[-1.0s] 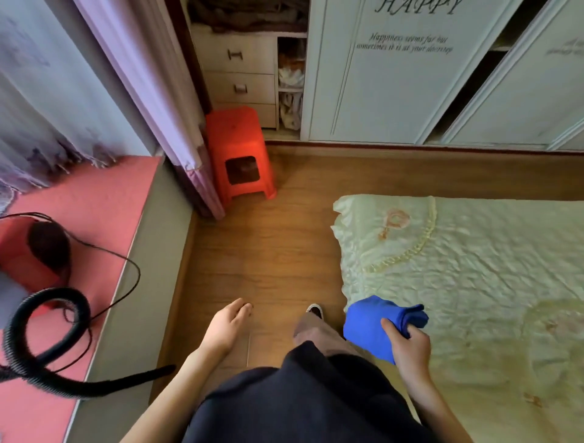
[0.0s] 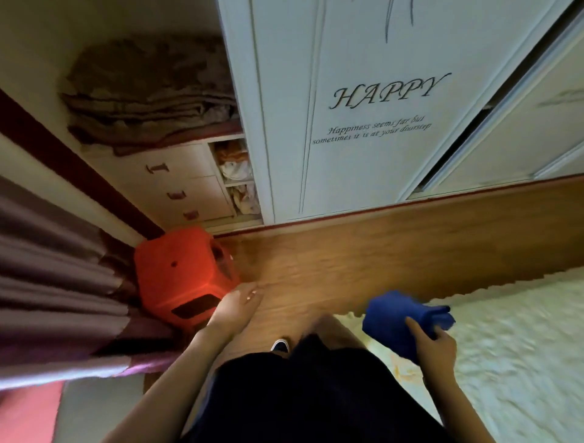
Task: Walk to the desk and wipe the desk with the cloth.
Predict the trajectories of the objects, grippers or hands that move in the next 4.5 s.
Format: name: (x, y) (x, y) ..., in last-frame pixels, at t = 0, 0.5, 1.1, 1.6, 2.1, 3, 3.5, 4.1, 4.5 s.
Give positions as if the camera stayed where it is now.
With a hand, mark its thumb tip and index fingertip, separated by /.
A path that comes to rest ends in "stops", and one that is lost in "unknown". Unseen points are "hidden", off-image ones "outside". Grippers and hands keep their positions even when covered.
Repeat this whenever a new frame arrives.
blue cloth: (401, 322) (424, 227) (510, 207) outside outside outside outside outside outside
left hand: (261, 292)/(264, 297) (323, 188)/(325, 194) (445, 136)/(444, 143) (539, 126)/(535, 133) outside outside outside outside outside
right hand: (408, 320)/(411, 329) (429, 222)/(436, 226) (519, 205)/(516, 217) outside outside outside outside outside outside

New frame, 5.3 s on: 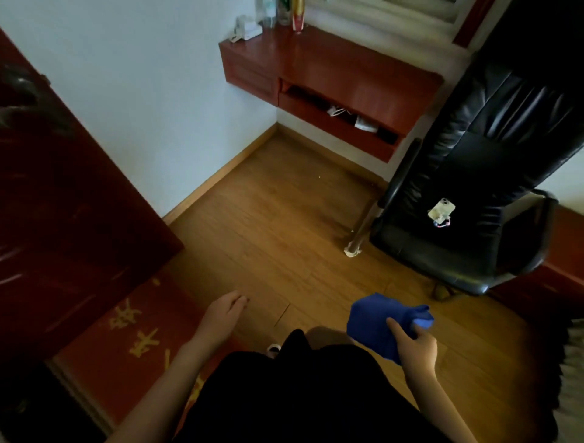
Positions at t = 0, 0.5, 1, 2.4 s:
blue cloth: (381, 324) (384, 205) (385, 131) (395, 88)
left hand: (244, 298)/(252, 303) (272, 210)/(279, 212) (289, 147)/(295, 151) (365, 90)/(367, 81)
right hand: (388, 320)/(395, 330) (388, 202)/(393, 206) (388, 128)/(392, 133) (384, 95)/(392, 86)

